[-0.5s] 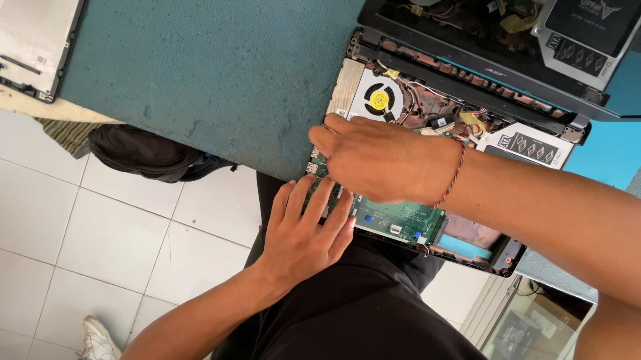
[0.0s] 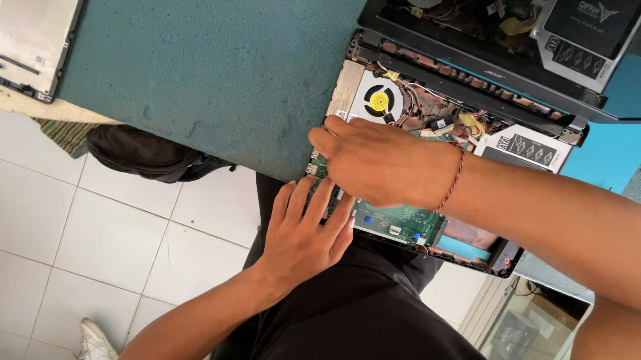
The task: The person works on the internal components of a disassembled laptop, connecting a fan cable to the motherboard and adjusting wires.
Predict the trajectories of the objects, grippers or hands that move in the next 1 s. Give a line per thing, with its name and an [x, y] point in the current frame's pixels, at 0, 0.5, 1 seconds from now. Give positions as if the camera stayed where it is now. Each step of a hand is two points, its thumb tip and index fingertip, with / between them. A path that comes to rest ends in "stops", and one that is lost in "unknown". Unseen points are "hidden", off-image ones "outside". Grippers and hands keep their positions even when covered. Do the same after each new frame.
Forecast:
right hand: [361, 174]/[363, 176] [360, 174]/[355, 173] [345, 169]/[340, 161]

